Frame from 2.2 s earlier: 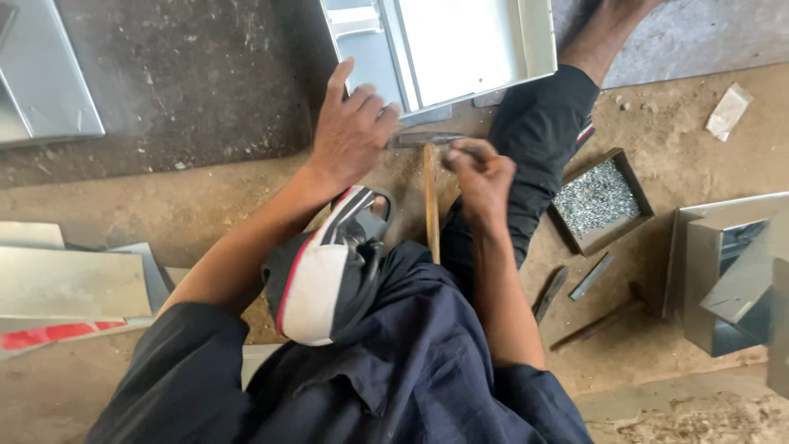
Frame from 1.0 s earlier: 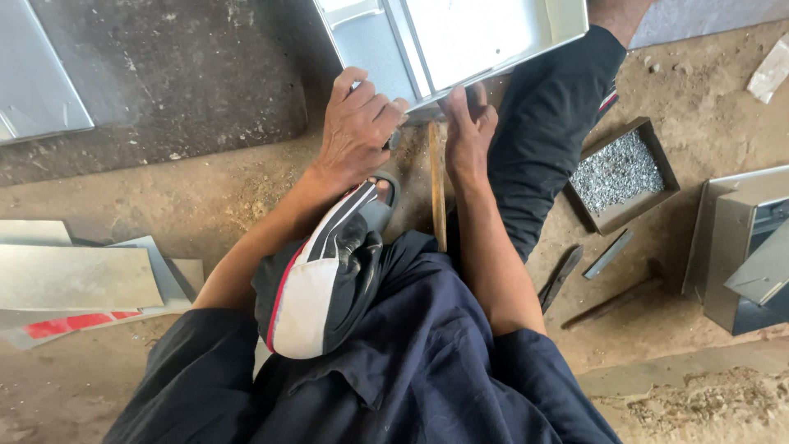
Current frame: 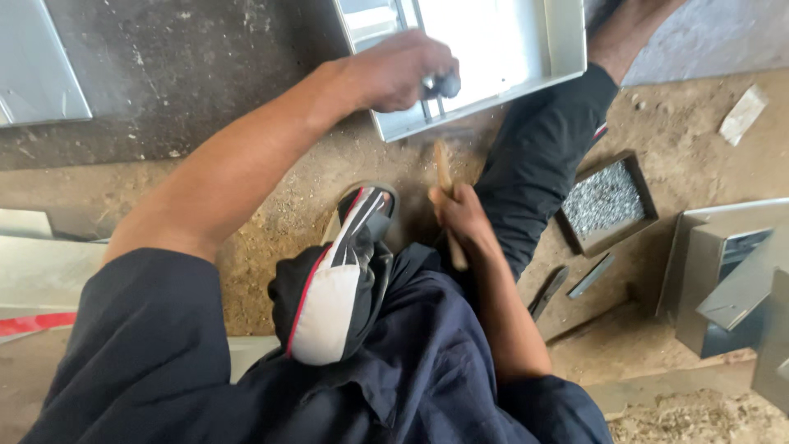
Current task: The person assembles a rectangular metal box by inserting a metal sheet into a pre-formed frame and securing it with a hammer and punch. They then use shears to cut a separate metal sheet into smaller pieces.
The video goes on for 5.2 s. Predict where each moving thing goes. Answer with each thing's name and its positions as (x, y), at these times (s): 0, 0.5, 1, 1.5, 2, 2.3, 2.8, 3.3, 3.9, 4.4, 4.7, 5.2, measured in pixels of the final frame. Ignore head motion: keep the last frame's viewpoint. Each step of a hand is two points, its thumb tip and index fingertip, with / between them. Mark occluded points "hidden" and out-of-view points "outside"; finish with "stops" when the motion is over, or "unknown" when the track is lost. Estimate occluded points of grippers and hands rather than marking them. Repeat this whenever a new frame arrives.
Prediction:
open rectangular sheet-metal box: (462, 37) (462, 37) (462, 37) (462, 37) (462, 37) (462, 37) (462, 37) (449, 12) outside (465, 14) (457, 19) outside
wooden-handled hammer: (444, 176) (514, 155) (511, 168) (661, 189) (663, 241) (665, 265) (477, 216) (437, 199) stops
short steel punch: (444, 85) (443, 94) (444, 104) (449, 96) (450, 95) (448, 94) (456, 79) (384, 134) (396, 134) (402, 139) (411, 150) outside
left hand: (431, 82)/(448, 87) (432, 90)/(442, 97) (427, 91)/(442, 105) (426, 88)/(442, 96) (428, 87)/(443, 92) (431, 87)/(445, 90) (443, 93)/(459, 74) (410, 143)/(421, 122) (402, 115)/(408, 107) (394, 123)/(396, 117) (417, 133)/(399, 133) outside
right hand: (430, 196)/(435, 206) (511, 206)/(500, 220) (505, 211)/(501, 231) (553, 248)/(537, 238) (565, 216)/(543, 238) (765, 233)/(678, 256) (475, 221)/(470, 241) (587, 178)/(599, 177) (596, 185)/(600, 183) (517, 180)/(519, 175) (421, 180)/(426, 173) (414, 34)/(424, 15)

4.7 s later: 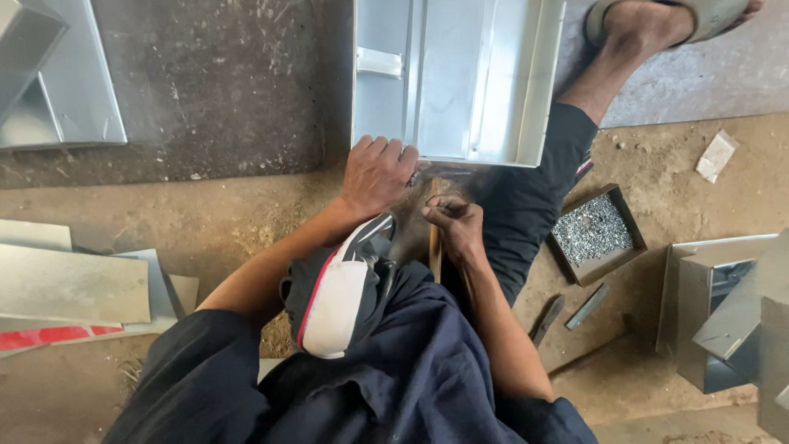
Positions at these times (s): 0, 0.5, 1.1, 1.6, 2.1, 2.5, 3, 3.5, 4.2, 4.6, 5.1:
open rectangular sheet-metal box: (454, 68) (547, 38) (449, 74) (451, 82) stops
wooden-handled hammer: (435, 228) (435, 228) (462, 227) (468, 130) (440, 98) (445, 94) (437, 98) (438, 104) (456, 103) (438, 107) (441, 98)
short steel punch: (413, 179) (472, 22) (416, 186) (420, 188) stops
left hand: (419, 163)/(403, 163) (477, 46)/(453, 29) (409, 167)/(406, 168) (413, 170)/(413, 169) (416, 172)/(412, 172) (422, 174)/(415, 171) (414, 174)/(414, 171) stops
right hand: (422, 209)/(427, 203) (417, 81)/(426, 66) (466, 269)/(469, 254) (486, 185)/(483, 205) (466, 155)/(478, 183) (466, 155)/(471, 175) (461, 153)/(472, 179) (462, 161)/(472, 183) (467, 156)/(474, 178) (464, 161)/(469, 178) (466, 159)/(471, 172)

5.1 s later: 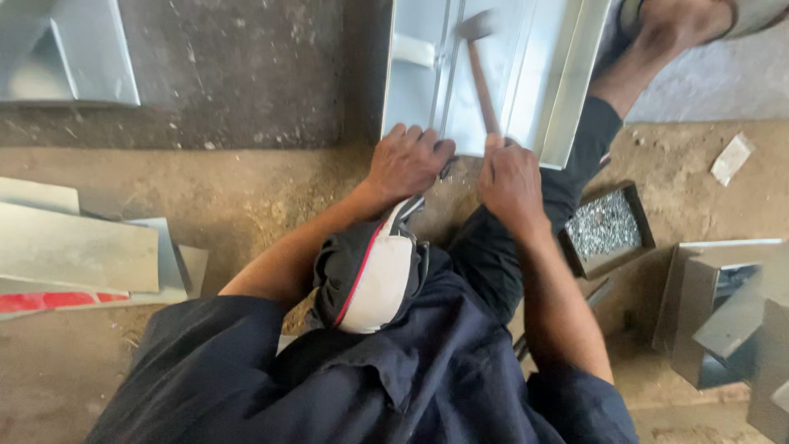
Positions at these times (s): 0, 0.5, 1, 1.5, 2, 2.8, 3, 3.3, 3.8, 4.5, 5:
open rectangular sheet-metal box: (489, 64) (488, 71) (479, 68) (459, 80) (483, 43) (442, 48) (482, 31) (462, 55) (439, 64) stops
wooden-handled hammer: (481, 78) (499, 83) (479, 226) (457, 192) (457, 192) (457, 192) (457, 192) (457, 192) (457, 192) (460, 197) (547, 140)
short steel punch: (446, 168) (444, 169) (379, 170) (302, 172) (349, 166) (421, 158) (429, 51) (427, 143) (413, 172) (419, 43) (469, 49)
left hand: (437, 155)/(441, 151) (437, 155)/(439, 154) (432, 158)/(439, 136) (327, 148)/(335, 151) (429, 149)/(450, 123) (410, 148)/(423, 137) (421, 70)/(441, 58) (425, 137)/(433, 120) (422, 191)/(420, 147) (442, 57)/(441, 51) (470, 74)/(471, 47)
right hand: (494, 144)/(497, 158) (495, 139)/(498, 163) (473, 268)/(480, 281) (594, 226)/(607, 224) (610, 214)/(607, 214) (446, 157)/(448, 152) (464, 80)/(477, 70) (487, 141)/(499, 122) (506, 155)/(487, 143) (447, 229)/(455, 233) (530, 206)/(517, 219)

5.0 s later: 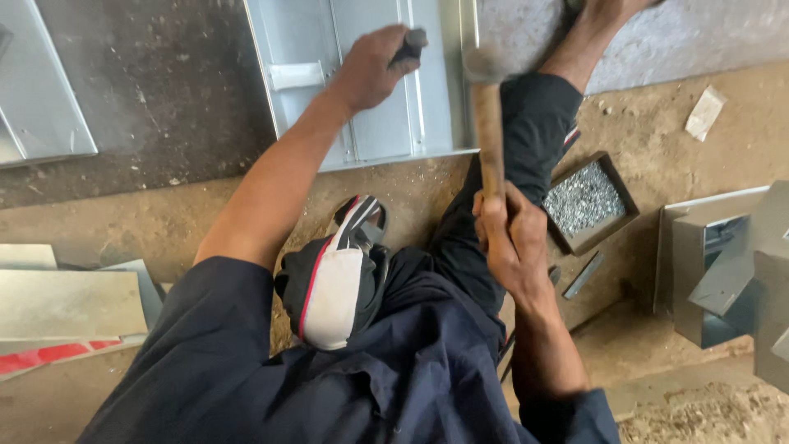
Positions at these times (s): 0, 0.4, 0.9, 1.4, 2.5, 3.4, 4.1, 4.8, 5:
open rectangular sheet-metal box: (367, 68) (367, 68) (367, 68) (367, 68) (367, 68) (387, 10) (385, 93) (381, 91) (385, 101)
wooden-handled hammer: (488, 130) (520, 84) (479, 90) (580, 60) (438, 256) stops
short steel punch: (411, 46) (410, 43) (414, 47) (419, 51) (273, 221) hidden hidden hidden hidden
left hand: (417, 70)/(413, 43) (417, 62)/(418, 42) (413, 64)/(419, 49) (418, 62)/(422, 41) (282, 219)/(277, 201) outside (270, 95)/(276, 78) (265, 83)/(271, 72) (279, 134)/(271, 107)
right hand: (488, 197)/(480, 211) (497, 163)/(482, 194) (491, 151)/(481, 184) (574, 134)/(570, 145) (465, 165)/(480, 144) (536, 33)/(515, 60) (505, 121)/(500, 110) (519, 23)/(501, 40) (502, 113)/(490, 96)

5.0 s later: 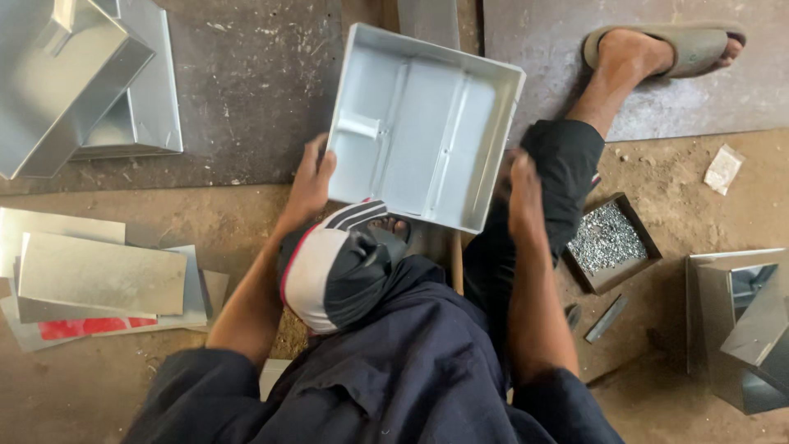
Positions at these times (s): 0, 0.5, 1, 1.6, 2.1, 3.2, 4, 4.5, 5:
open rectangular sheet-metal box: (423, 128) (431, 60) (430, 48) (432, 45) (421, 121) (424, 118) (435, 52) (434, 54) (425, 101)
left hand: (332, 148)/(329, 129) (292, 55)/(318, 38) (292, 29)/(316, 14) (293, 23)/(316, 9) (329, 134)/(336, 111) (334, 144)/(332, 117) (302, 17)/(329, 14) (306, 36)/(324, 23) (347, 93)/(356, 108)
right hand: (524, 148)/(514, 137) (542, 108)/(538, 83) (541, 88)/(540, 62) (539, 88)/(537, 64) (499, 195)/(485, 192) (516, 181)/(497, 184) (565, 69)/(528, 81) (564, 79)/(528, 86) (524, 137)/(506, 146)

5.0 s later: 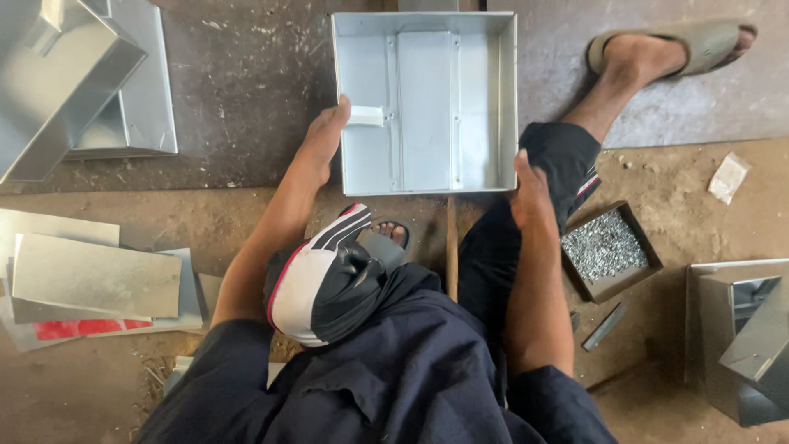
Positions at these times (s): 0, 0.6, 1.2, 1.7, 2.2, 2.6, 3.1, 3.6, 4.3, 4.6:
open rectangular sheet-metal box: (425, 105) (470, 126) (476, 131) (481, 128) (486, 120) (483, 129) (446, 125) (457, 126) (476, 127) (479, 131)
wooden-handled hammer: (451, 232) (451, 232) (451, 232) (451, 232) (451, 232) (451, 232) (451, 232) (451, 232) (457, 205) (456, 198)
left hand: (346, 97)/(355, 111) (367, 144)/(362, 132) (368, 159)/(370, 147) (372, 152)/(357, 126) (373, 135)/(357, 119) (373, 147)/(360, 128) (368, 125)/(361, 111) unknown
right hand: (526, 144)/(507, 152) (507, 159)/(516, 131) (574, 231)/(579, 227) (621, 239)/(607, 262) (610, 244)/(610, 242) (513, 218)/(517, 211) (439, 178)/(439, 172) (441, 170)/(446, 164) (471, 233)/(463, 253) (463, 220)/(460, 240)

